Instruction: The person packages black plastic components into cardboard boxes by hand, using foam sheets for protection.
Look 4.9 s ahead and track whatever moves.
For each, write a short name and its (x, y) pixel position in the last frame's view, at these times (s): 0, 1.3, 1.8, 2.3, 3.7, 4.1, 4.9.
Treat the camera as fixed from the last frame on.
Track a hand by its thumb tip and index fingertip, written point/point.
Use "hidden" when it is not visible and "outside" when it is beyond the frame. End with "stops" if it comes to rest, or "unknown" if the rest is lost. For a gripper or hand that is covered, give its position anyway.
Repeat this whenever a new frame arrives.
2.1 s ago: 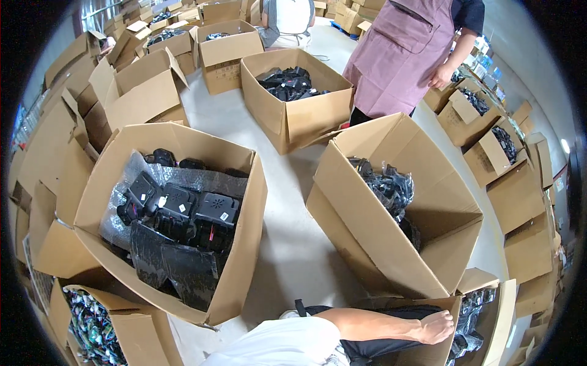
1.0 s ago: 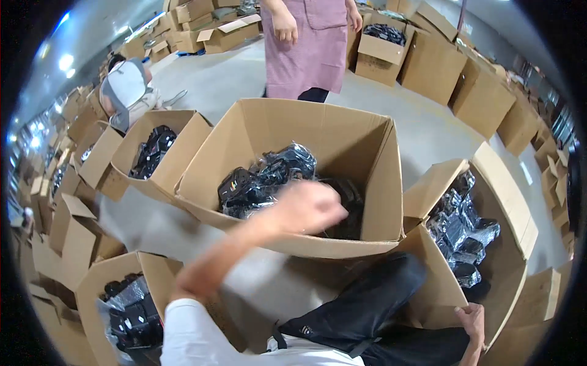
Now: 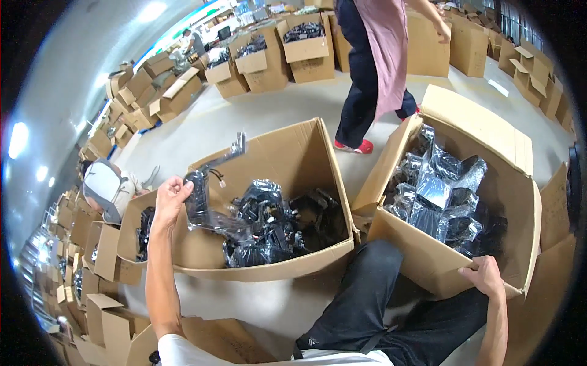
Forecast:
plastic-wrapped black component: (204, 197) (530, 182) (515, 178) (494, 218) (458, 277) (463, 273) (476, 261)
left hand: (191, 185)/(183, 189) (479, 191)/(476, 188) (483, 212)/(480, 202) (474, 204)/(473, 201) (473, 220)/(472, 212) (483, 212)/(482, 208) (336, 228)/(335, 223)
right hand: (463, 272)/(472, 272) (519, 205)/(537, 162) (501, 204)/(525, 156) (494, 247)/(505, 209) (447, 296)/(449, 263) (469, 264)/(472, 262) (486, 291)/(491, 284)

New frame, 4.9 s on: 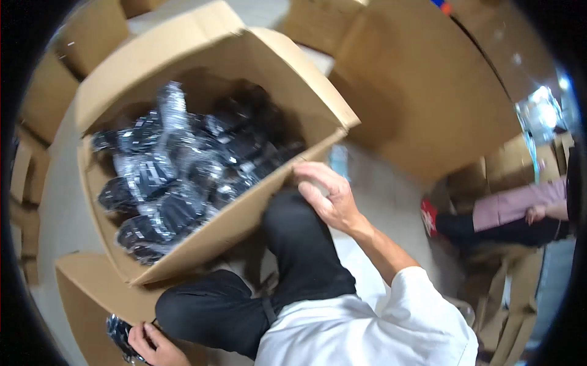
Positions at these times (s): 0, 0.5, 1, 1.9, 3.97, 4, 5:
narrow white foam sheet: hidden (316, 253) (311, 254) (348, 221) (243, 142) (244, 146) (233, 155)
left hand: (145, 327)/(141, 324) (147, 317)/(140, 319) (138, 321)/(131, 318) (154, 326)/(144, 323) (261, 237)/(249, 218) (264, 237)/(251, 218) (173, 321)/(172, 316)
right hand: (302, 187)/(299, 174) (345, 249)/(351, 244) (323, 246)/(324, 247) (359, 207)/(357, 205) (255, 160)/(246, 150) (257, 160)/(247, 151) (267, 148)/(268, 140)

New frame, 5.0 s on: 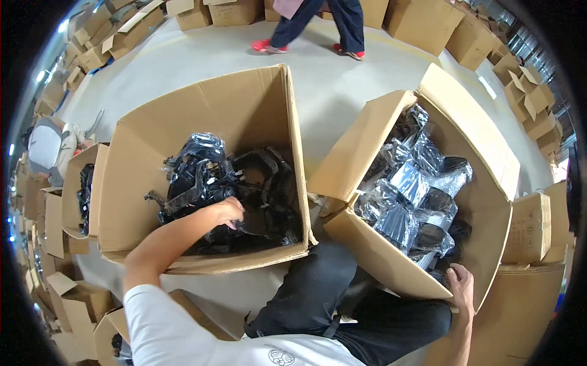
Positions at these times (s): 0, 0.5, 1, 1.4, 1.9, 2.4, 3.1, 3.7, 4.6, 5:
plastic-wrapped black component: (240, 229) (248, 137) (273, 110) (259, 89) (314, 95) (439, 177) (504, 318) (540, 267) (463, 211) (458, 209)
narrow white foam sheet: (429, 241) (439, 244) (428, 237) (413, 241) (420, 247) (441, 249) (445, 244) stops
left hand: (243, 219)/(246, 216) (182, 170)/(198, 143) (181, 205)/(187, 164) (192, 157)/(182, 126) (252, 150)/(241, 117) (355, 186)/(357, 153) (413, 335)/(442, 330) (492, 295)/(561, 249) (440, 241)/(459, 207) (434, 262)/(461, 228)
right hand: (452, 270)/(453, 265) (443, 261)/(444, 255) (451, 234)/(451, 227) (422, 218)/(421, 216) (446, 238)/(443, 234) (469, 217)/(472, 206) (433, 325)/(466, 280) (507, 273)/(545, 224) (444, 217)/(462, 193) (439, 214)/(454, 188)

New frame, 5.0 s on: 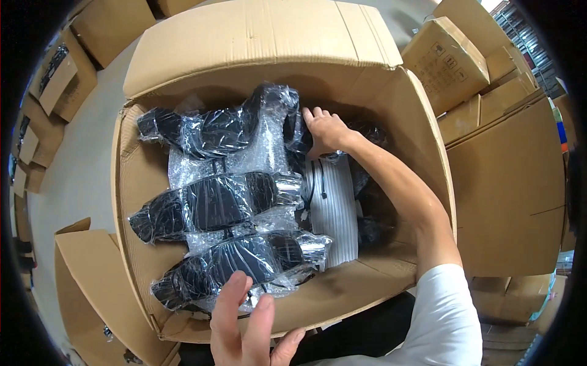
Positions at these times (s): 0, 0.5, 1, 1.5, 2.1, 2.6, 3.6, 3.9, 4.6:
plastic-wrapped black component: (328, 137) (339, 128) (350, 127) (352, 138) hidden hidden (332, 149) stops
plastic-wrapped black component: hidden hidden hidden hidden (115, 330) (104, 328) (263, 305) (407, 252) (524, 143)
left hand: (288, 326)/(266, 294) (292, 329)/(271, 299) (299, 339)/(280, 309) (324, 337)/(319, 314) (120, 326)/(108, 319) (101, 347)/(89, 334) (146, 285)/(233, 248) (296, 257)/(334, 247) (417, 343)/(422, 244)
right hand: (314, 157)/(308, 111) (326, 152)/(318, 105) (351, 156)/(337, 116) (335, 141)/(326, 126) (385, 195)/(383, 175) (368, 253)/(364, 226) (504, 238)/(485, 203) outside/(376, 310) (459, 188)/(543, 86)

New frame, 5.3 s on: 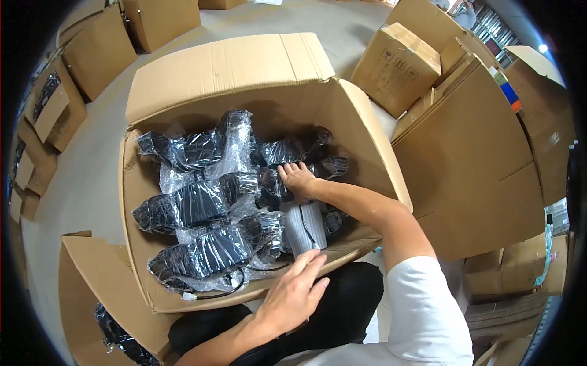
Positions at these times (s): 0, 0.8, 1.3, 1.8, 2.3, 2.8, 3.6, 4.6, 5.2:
plastic-wrapped black component: (292, 181) (311, 168) hidden hidden hidden (296, 192) stops
plastic-wrapped black component: hidden outside (160, 358) (72, 340) hidden hidden (320, 187) (375, 316) (375, 316)
wide white foam sheet: (378, 320) (378, 320) (378, 320) (378, 320) (378, 320) (378, 320) (378, 320) (378, 320) (354, 331)
left hand: (326, 281)/(323, 257) (279, 362)/(272, 345) (181, 357)/(171, 346) unknown
right hand: (297, 201)/(280, 167) (321, 179)/(313, 162) (351, 207)/(348, 192) (267, 246)/(258, 223) (130, 326)/(91, 324) (279, 208)/(204, 125) (336, 214)/(316, 161) (302, 217)/(297, 199) (361, 320)/(373, 314)

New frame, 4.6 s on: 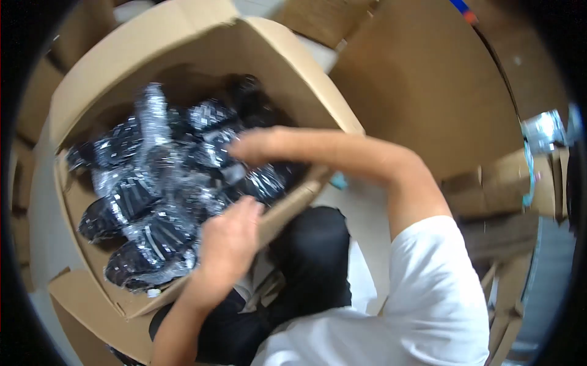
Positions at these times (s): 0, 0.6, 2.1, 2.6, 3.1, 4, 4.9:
wide white foam sheet: (360, 279) (349, 276) (462, 244) (517, 316) hidden (443, 301) hidden
left hand: (257, 208)/(252, 207) (234, 195)/(230, 198) (390, 234)/(387, 193) (453, 210)/(453, 196) (486, 234)/(466, 236) unknown
right hand: (246, 171)/(236, 154) (348, 263)/(359, 254) (461, 215)/(451, 224) (492, 208)/(481, 210) unknown

